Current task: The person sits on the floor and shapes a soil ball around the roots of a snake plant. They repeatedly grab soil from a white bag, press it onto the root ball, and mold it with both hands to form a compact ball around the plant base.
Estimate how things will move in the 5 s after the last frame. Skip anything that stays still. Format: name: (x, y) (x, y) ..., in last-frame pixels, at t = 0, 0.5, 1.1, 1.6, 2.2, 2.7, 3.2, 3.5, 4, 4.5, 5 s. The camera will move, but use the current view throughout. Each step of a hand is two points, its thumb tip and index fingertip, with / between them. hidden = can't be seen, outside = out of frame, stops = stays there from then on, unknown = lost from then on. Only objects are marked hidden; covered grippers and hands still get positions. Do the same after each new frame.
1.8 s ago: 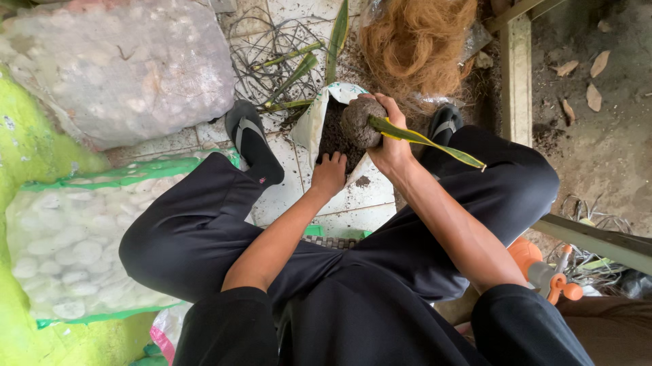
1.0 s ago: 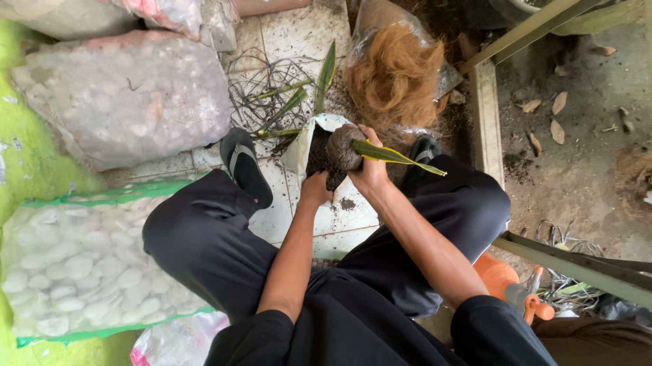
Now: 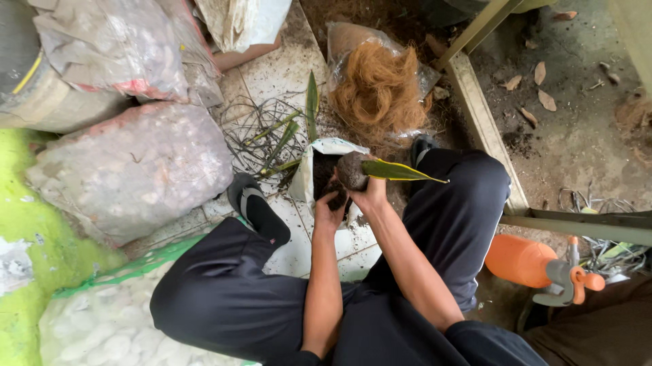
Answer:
snake plant with soil root ball: (356, 170) (353, 189) (367, 191) (359, 191) stops
left hand: (338, 183)/(337, 166) (326, 166)/(335, 168) (327, 174)/(335, 170) (328, 175)/(332, 183) (332, 177)/(333, 172) (327, 176)/(333, 174) (329, 176)/(331, 168) (325, 174)/(333, 175) (327, 181)/(333, 174) (327, 180)/(325, 170) (314, 174)/(325, 183)
right hand: (369, 153)/(353, 154) (365, 169)/(352, 166) (380, 173)/(369, 170) (371, 172)/(359, 170) stops

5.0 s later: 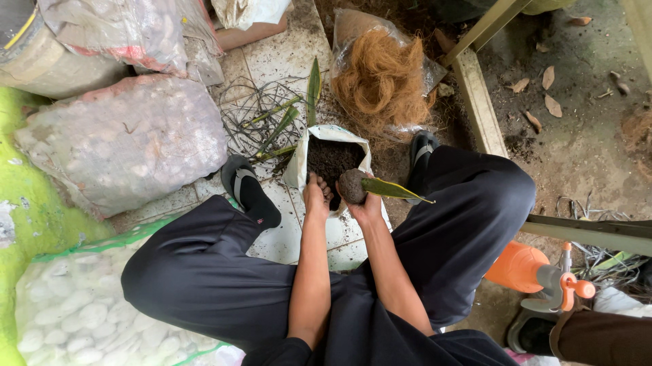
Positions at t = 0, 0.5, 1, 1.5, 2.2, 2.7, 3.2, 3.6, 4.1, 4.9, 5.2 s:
left hand: (311, 163)/(321, 173) (324, 175)/(320, 162) (313, 166)/(321, 175) (325, 165)/(327, 160) (323, 166)/(327, 165) (330, 169)/(329, 168) (332, 173)/(327, 167) (325, 172)/(326, 171) (330, 171)/(327, 171) (323, 175)/(324, 169) (342, 181)/(319, 170)

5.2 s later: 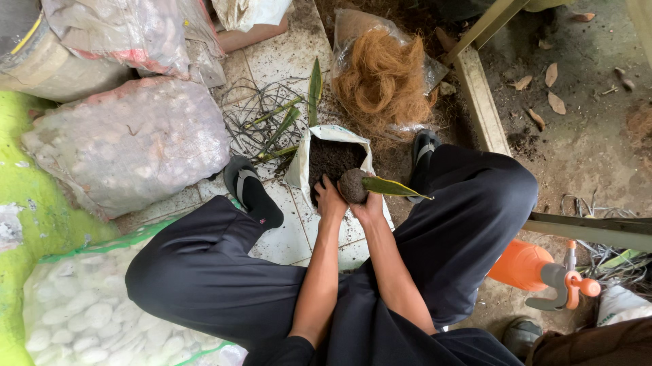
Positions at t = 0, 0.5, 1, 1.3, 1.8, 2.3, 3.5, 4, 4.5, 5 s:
left hand: (344, 181)/(321, 170) (328, 176)/(326, 186) (328, 189)/(320, 179) (339, 204)/(335, 197) (342, 191)/(345, 185) (352, 207)/(349, 206) (359, 201)/(356, 201) (362, 192)/(351, 175) (348, 176)/(334, 153) (357, 163)/(343, 142)

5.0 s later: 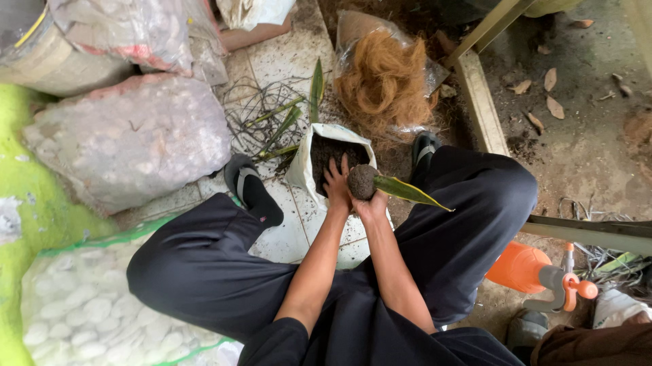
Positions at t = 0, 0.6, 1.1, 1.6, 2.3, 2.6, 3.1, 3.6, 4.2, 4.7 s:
left hand: (357, 163)/(344, 142) (360, 161)/(339, 141) (343, 169)/(336, 154) (345, 156)/(338, 156) (345, 175)/(342, 156) (347, 163)/(341, 164) (345, 166)/(336, 158) (340, 161)/(334, 156) (351, 173)/(327, 151) (353, 165)/(327, 147)

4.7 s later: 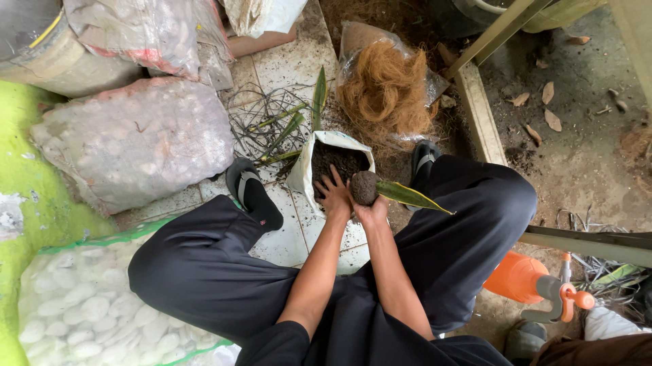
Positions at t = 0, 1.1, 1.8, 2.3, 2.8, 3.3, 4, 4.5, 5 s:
left hand: (353, 172)/(328, 154) (355, 179)/(325, 153) (351, 168)/(323, 153) (345, 167)/(323, 156) (352, 168)/(323, 156) (344, 171)/(321, 157) (339, 168)/(322, 169) (344, 172)/(331, 171) (333, 169)/(326, 166)

